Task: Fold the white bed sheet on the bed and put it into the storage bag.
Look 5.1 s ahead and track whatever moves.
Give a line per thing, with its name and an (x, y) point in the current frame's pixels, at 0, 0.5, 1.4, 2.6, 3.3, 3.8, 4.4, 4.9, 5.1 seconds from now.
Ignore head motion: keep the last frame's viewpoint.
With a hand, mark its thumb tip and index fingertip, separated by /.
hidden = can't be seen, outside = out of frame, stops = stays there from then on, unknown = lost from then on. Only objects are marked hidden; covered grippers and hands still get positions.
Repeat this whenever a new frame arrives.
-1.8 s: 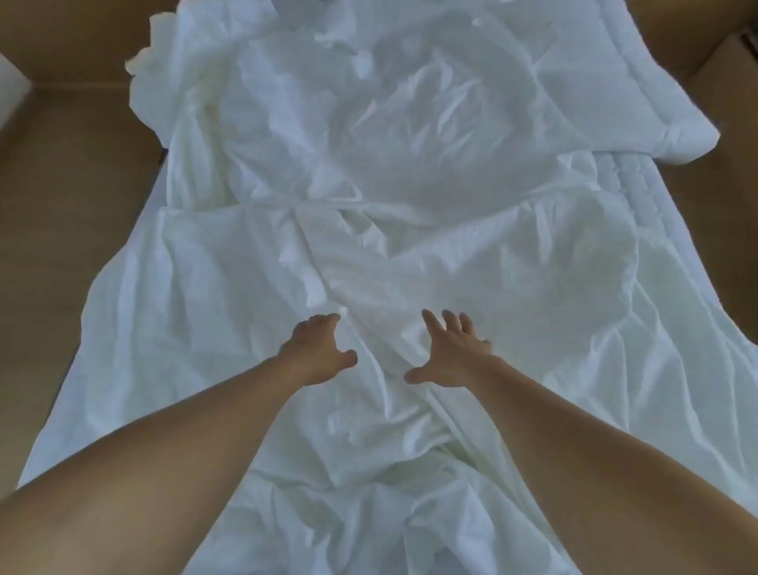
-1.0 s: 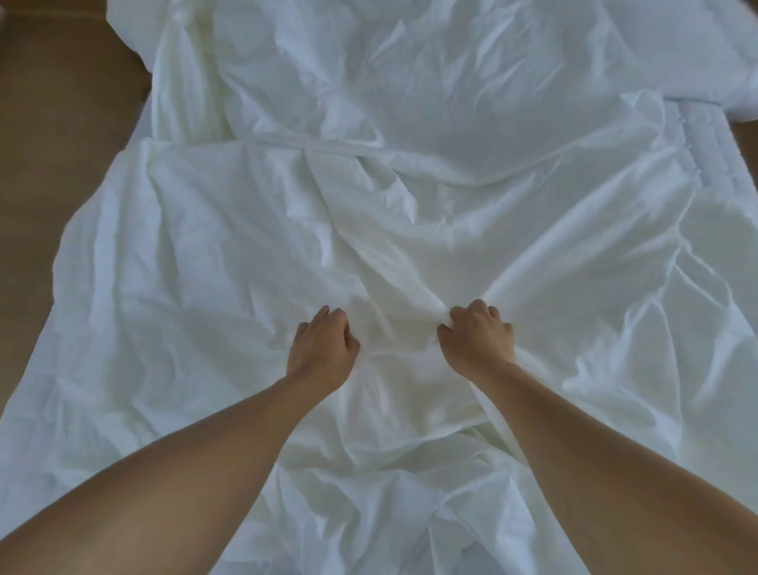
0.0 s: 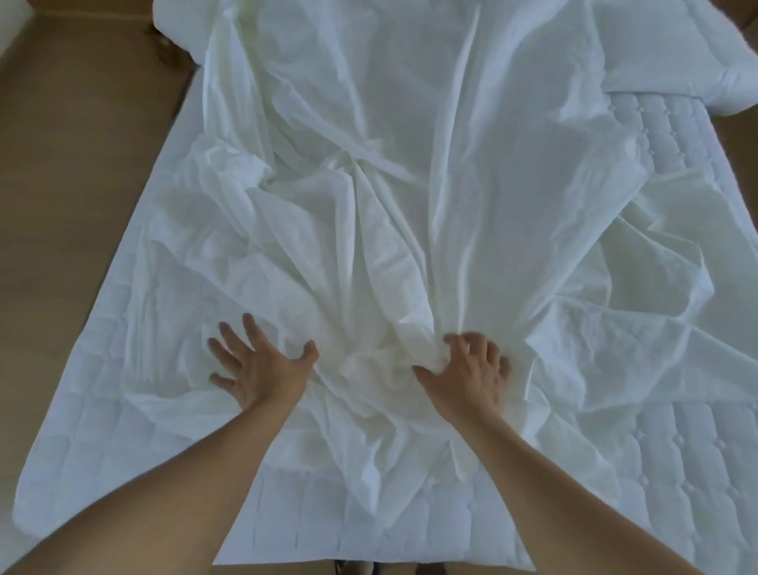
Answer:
white bed sheet: (409, 249) (368, 279) (419, 253) (428, 211) (393, 238) (417, 372) (402, 315) (421, 264) (425, 248)
left hand: (312, 343)/(242, 318) (262, 376)/(238, 391) (369, 397)/(349, 383) (348, 243)/(335, 242) (359, 256)/(364, 278) (351, 469)/(318, 461) (383, 432)/(370, 398) (364, 288)/(300, 255) (355, 266)/(285, 255)
right hand: (413, 363)/(445, 336) (442, 366)/(509, 339) (401, 445)/(438, 402) (478, 270)/(538, 244) (431, 265)/(423, 274) (448, 491)/(484, 458) (399, 438)/(417, 393) (464, 312)/(549, 284) (478, 289)/(566, 271)

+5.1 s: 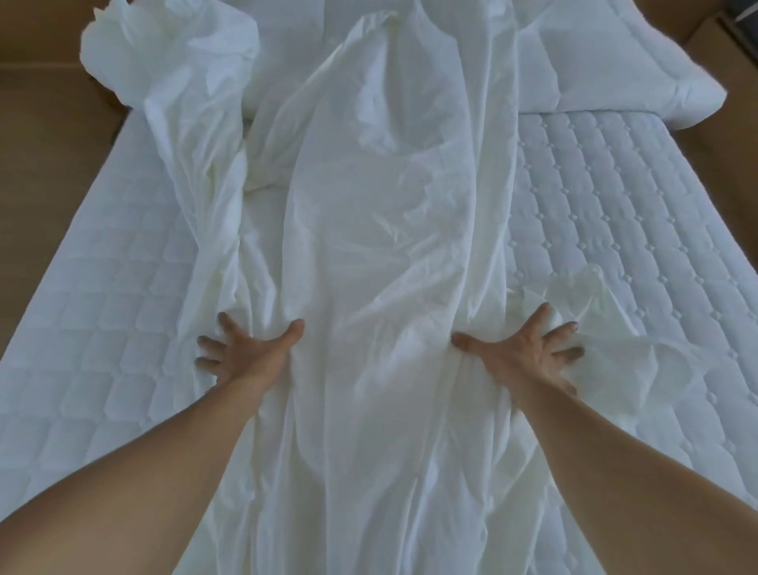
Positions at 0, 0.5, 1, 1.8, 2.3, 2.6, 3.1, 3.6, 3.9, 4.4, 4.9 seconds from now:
white bed sheet: (377, 302) (379, 271) (282, 438) (339, 449) (351, 406) (346, 414) (370, 313) (372, 295) (368, 298) outside outside
left hand: (303, 323)/(220, 316) (347, 264)/(337, 261) (248, 432)/(255, 393) (307, 516)/(286, 439) (328, 550)/(308, 490) (312, 475)/(300, 455) (307, 291)/(242, 261) (299, 284)/(253, 267) (323, 275)/(320, 277) (259, 422)/(190, 354) outside
right hand: (450, 338)/(547, 308) (417, 271)/(420, 262) (317, 427)/(337, 382) (335, 570)/(385, 471) (359, 569)/(397, 512) (358, 521)/(393, 490) (408, 309)/(475, 263) (445, 284)/(507, 270) (394, 270)/(396, 275) (315, 431)/(290, 430) outside

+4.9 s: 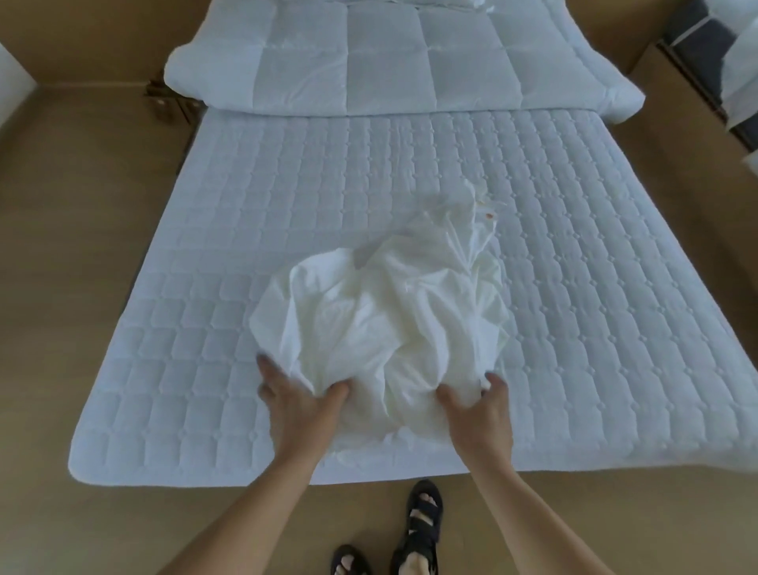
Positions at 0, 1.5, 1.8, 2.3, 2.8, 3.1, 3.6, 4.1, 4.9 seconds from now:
white bed sheet: (391, 326) (407, 321) (410, 320) (395, 313) (382, 355) (384, 355) (393, 352) (416, 320) (419, 328)
left hand: (347, 375)/(267, 348) (361, 258)/(322, 249) (364, 263)/(351, 264) (372, 206)/(377, 217) (328, 348)/(310, 320) (369, 361)/(310, 333) (373, 340)/(306, 323) (398, 310)/(391, 259) (413, 294)/(401, 277)
right hand: (443, 382)/(481, 372) (423, 260)/(466, 225) (432, 262)/(457, 243) (416, 209)/(412, 251) (405, 350)/(417, 339) (381, 362)/(430, 297) (388, 342)/(433, 305) (417, 317)/(450, 291) (432, 298)/(437, 295)

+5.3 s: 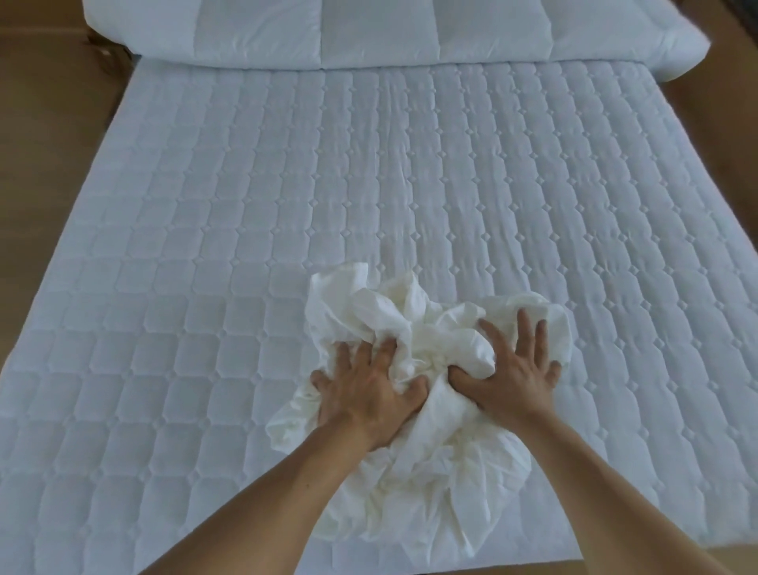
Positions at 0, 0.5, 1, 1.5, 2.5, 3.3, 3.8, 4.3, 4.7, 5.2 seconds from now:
white bed sheet: (426, 403) (422, 396) (420, 417) (398, 391) (389, 410) (392, 418) (393, 432) (386, 434) (384, 434) (383, 442)
left hand: (422, 377)/(389, 336) (416, 337)/(374, 311) (425, 395)/(407, 351) (396, 375)/(363, 335) (360, 357)/(376, 361) (339, 382)/(326, 326) (401, 339)/(358, 385) (387, 380)/(310, 369) (378, 394)/(295, 366) (373, 406)/(342, 379)
right hand: (446, 370)/(477, 319) (433, 344)/(486, 306) (429, 366)/(442, 348) (403, 368)/(434, 318) (392, 385)/(429, 357) (443, 371)/(448, 404) (436, 366)/(434, 400) (406, 398)/(453, 347) (393, 407)/(449, 346) (387, 414)/(424, 359)

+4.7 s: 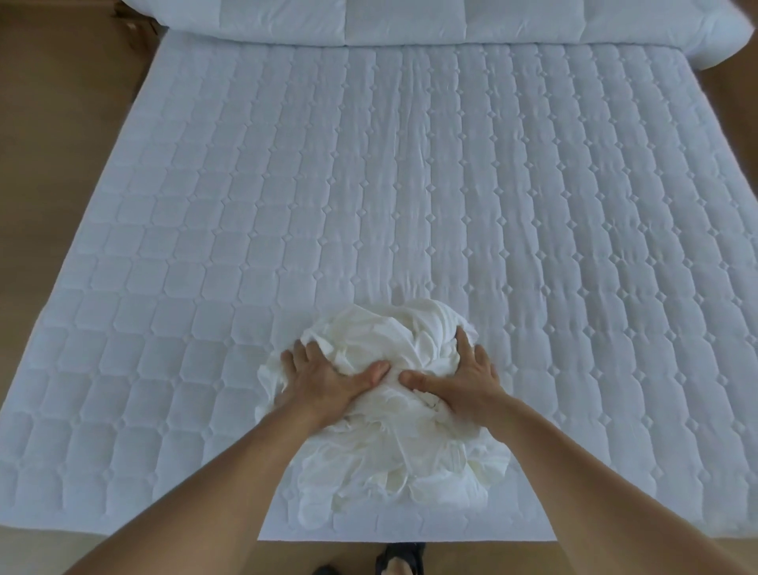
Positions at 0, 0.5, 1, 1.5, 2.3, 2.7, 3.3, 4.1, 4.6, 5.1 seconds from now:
white bed sheet: (391, 403) (389, 409) (380, 372) (376, 380) (382, 377) (387, 374) (390, 378) (390, 385) (373, 392) hidden
left hand: (387, 363)/(308, 335) (382, 373)/(353, 350) (359, 374)/(342, 346) (365, 359)/(390, 291) (371, 361)/(306, 308) (371, 355)/(319, 312) (381, 349)/(320, 305) (388, 378)/(325, 315) (360, 381)/(311, 306) unknown
right hand: (401, 375)/(458, 326) (395, 381)/(433, 336) (372, 380)/(404, 291) (380, 361)/(418, 294) (378, 382)/(428, 293) (376, 376)/(429, 291) (386, 370)/(409, 280) (399, 386)/(426, 293) (377, 386)/(408, 294) unknown

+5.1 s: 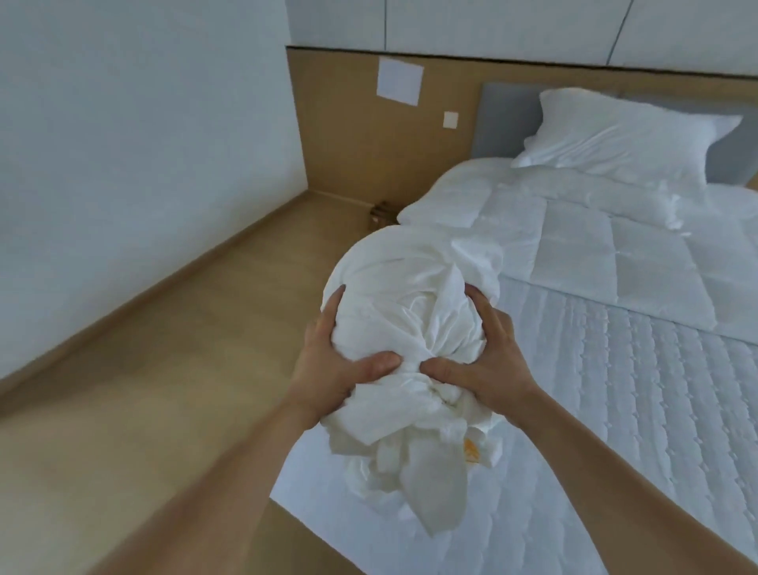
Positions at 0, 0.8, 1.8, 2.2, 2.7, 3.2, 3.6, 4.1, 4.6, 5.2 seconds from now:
white bed sheet: (412, 362) outside hidden hidden hidden hidden hidden outside outside outside
left hand: (398, 361)/(348, 282) outside unknown
right hand: (424, 367)/(466, 280) outside unknown

